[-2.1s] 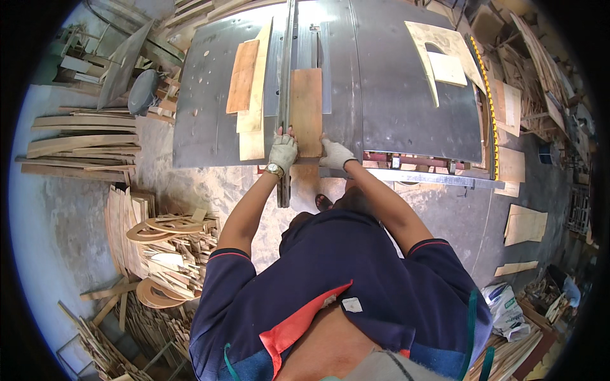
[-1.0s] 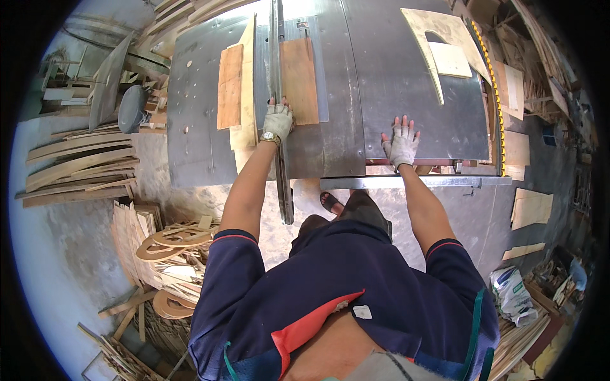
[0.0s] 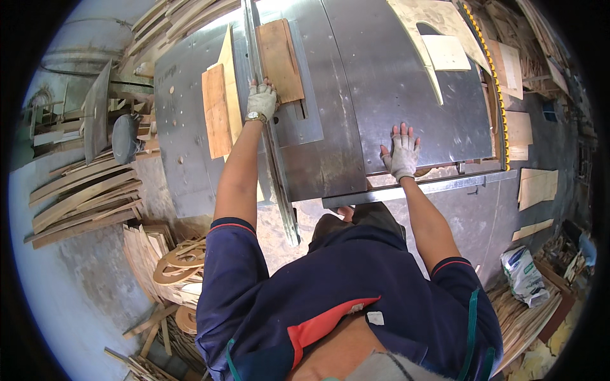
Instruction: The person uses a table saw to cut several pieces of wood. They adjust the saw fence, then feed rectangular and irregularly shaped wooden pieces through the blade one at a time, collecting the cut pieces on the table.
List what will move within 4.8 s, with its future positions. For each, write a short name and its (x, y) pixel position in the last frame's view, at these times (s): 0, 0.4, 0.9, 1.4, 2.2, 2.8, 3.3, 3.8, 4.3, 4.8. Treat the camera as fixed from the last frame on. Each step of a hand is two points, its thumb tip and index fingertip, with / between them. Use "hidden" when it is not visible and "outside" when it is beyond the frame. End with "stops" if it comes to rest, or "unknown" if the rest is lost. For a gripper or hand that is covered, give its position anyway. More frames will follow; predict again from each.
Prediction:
reddish-brown rectangular board: (278, 61) (276, 55) (274, 48) (268, 32) (253, 7) (217, 111) stops
thin brown wood strip: hidden (291, 52) (291, 52) (291, 52) (286, 59) (379, 117) (254, 237) (263, 276) hidden hidden
left hand: (274, 104)/(270, 90) (272, 98)/(268, 84) (269, 91)/(266, 76) (263, 68)/(261, 53) (248, 21)/(242, 17) (245, 147)/(244, 149) (283, 256)/(286, 251) (266, 285)/(271, 283) (251, 263)/(256, 258) (288, 240)/(292, 246)
right hand: (383, 148)/(396, 127) (384, 150)/(396, 129) (383, 154)/(396, 132) (384, 160)/(397, 138) (280, 21)/(289, 20) (398, 75)/(397, 84) (260, 200)/(263, 199) (299, 226)/(300, 219) (335, 200)/(340, 194) (435, 88)/(441, 95)

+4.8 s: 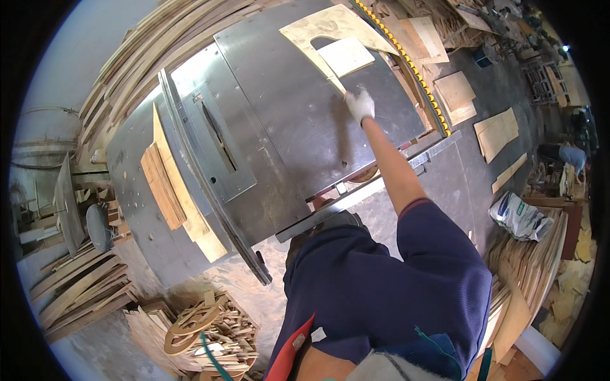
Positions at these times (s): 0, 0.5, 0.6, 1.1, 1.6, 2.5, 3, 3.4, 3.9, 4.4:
pale square plywood piece: (345, 56) (343, 48) (338, 47) (254, 199) (243, 199) (234, 172) (228, 163) (225, 155) (221, 147) (215, 137)
left hand: (268, 281)/(275, 285) (275, 295)/(282, 303) (279, 293)/(286, 302) (250, 221)/(255, 220) (261, 235)/(248, 228) (234, 197)/(224, 188) (227, 187)/(219, 178) (224, 179)/(220, 173) (220, 172)/(217, 167) (217, 161)/(211, 155)
right hand: (347, 93)/(356, 97) (348, 51)/(348, 53) (344, 57)/(343, 57) (275, 185)/(275, 184) (279, 212)/(274, 190) (305, 169)/(304, 149) (307, 171)/(307, 149) (310, 170)/(307, 148) (310, 170)/(308, 149) (309, 172)/(307, 154)

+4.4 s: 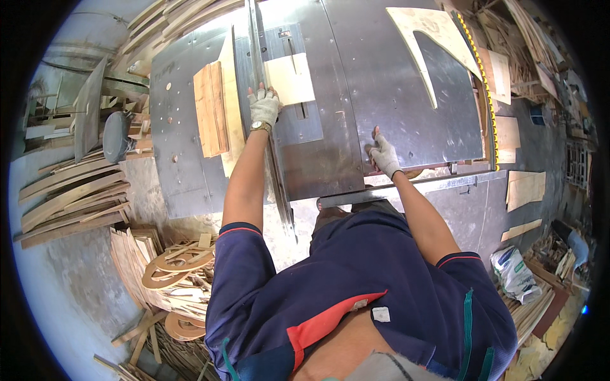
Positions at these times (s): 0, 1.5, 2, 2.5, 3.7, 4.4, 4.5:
pale square plywood piece: (288, 79) (276, 55) (267, 26) (260, 9) (200, 141) (201, 153) (201, 155)
narrow pale plywood offcut: hidden (298, 54) (298, 54) (296, 59) (369, 121) (377, 234) (379, 231)
left hand: (277, 104)/(273, 95) (269, 74)/(267, 67) (261, 40)/(259, 36) (282, 14)/(258, 12) (194, 160)/(193, 163) (237, 162)/(217, 158) (237, 165)/(216, 159)
right hand: (370, 149)/(373, 131) (373, 158)/(376, 134) (346, 59)/(344, 55) (299, 42)/(299, 42) (381, 139)/(387, 131) (380, 235)/(370, 236) (383, 231)/(373, 232)

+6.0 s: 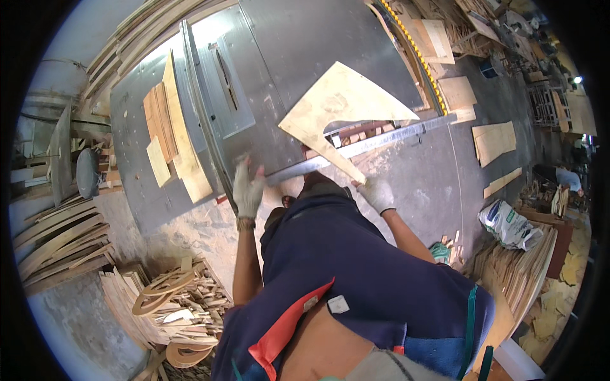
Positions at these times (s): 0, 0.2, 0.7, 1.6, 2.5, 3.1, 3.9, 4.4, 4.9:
large plywood piece with curved notch: (338, 100) (322, 120) (289, 133) (275, 145) (262, 114) (255, 99) (250, 74) (248, 63) (266, 48)
long pale slant-ended plywood piece: hidden hidden hidden hidden hidden hidden hidden (208, 62) (202, 44)
left hand: (261, 169)/(246, 159) (255, 150)/(252, 148) (277, 166)/(280, 157) (256, 202)/(248, 188) (234, 155)/(226, 141) (225, 133)/(219, 122) (214, 108)/(210, 99) (208, 93)/(205, 87) (199, 73)/(197, 67)
right hand: (354, 184)/(367, 189) (372, 201)/(384, 196) (367, 155)/(364, 152) (312, 151)/(325, 126) (292, 135)/(289, 108) (284, 114)/(282, 88) (271, 86)/(270, 63) (265, 73)/(264, 52) (277, 56)/(280, 36)

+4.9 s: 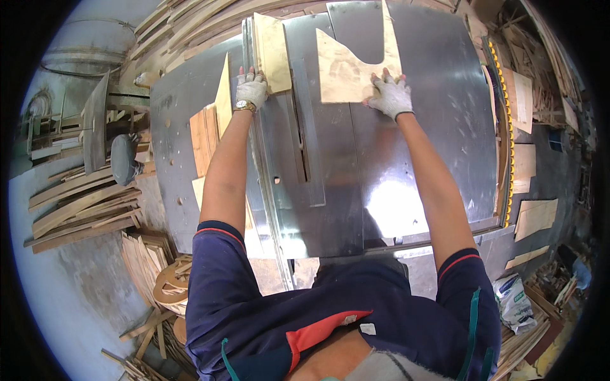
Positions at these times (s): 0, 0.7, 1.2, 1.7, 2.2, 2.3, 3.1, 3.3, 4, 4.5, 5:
large plywood piece with curved notch: (353, 78) (371, 90) (372, 194) (368, 206) (324, 217) (325, 215) (314, 197) (314, 197) (318, 193) (315, 168) (314, 148)
long pale slant-ended plywood piece: (273, 55) (256, 27) (196, 141) (196, 167) stops
left hand: (264, 93)/(263, 82) (270, 42)/(254, 46) (181, 166)/(177, 166) (343, 232)/(334, 222) (304, 251)/(291, 240) (303, 250)/(293, 238) (281, 231)/(278, 218) (282, 231)/(278, 217) (287, 216)/(285, 201) (283, 190)/(280, 176) (280, 169)/(278, 156)
right hand: (366, 104)/(375, 75) (381, 92)/(393, 73) (380, 210)/(394, 183) (380, 233)/(395, 205) (351, 233)/(356, 203) (350, 232)/(354, 204) (338, 222)/(336, 193) (339, 221)/(335, 192) (355, 210)/(350, 185) (354, 189)/(349, 160) (352, 170)/(346, 140)

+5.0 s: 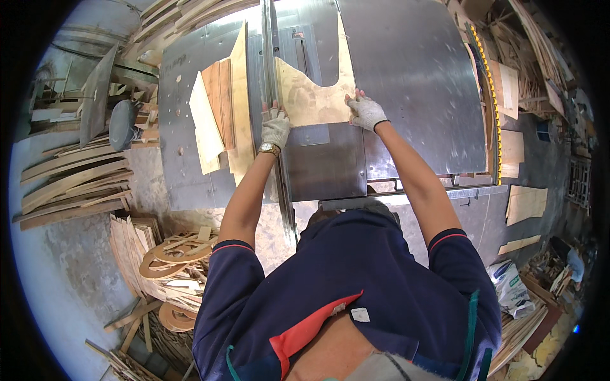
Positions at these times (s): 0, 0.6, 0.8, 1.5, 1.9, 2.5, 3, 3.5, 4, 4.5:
large plywood piece with curved notch: (316, 103) (315, 85) (314, 79) (324, 63) (324, 66) (341, 70) (367, 133) (311, 174) (319, 169) (315, 154)
short pale slant-ended plywood piece: hidden hidden hidden (286, 48) (282, 18) (266, 12) (213, 110) stops
left hand: (284, 121)/(283, 110) (283, 105)/(280, 94) (283, 100)/(279, 91) (276, 73)/(274, 67) (271, 41)/(269, 36) (263, 14)/(252, 18) (192, 135)/(192, 135) (269, 189)/(261, 179) (285, 170)/(286, 163) (303, 205)/(311, 209)
right hand: (352, 124)/(346, 97) (350, 105)/(343, 78) (350, 98)/(342, 71) (343, 82)/(338, 57) (344, 58)/(339, 48) (362, 56)/(351, 48) (395, 158)/(394, 139) (344, 195)/(343, 177) (350, 200)/(349, 179) (344, 179)/(345, 157)

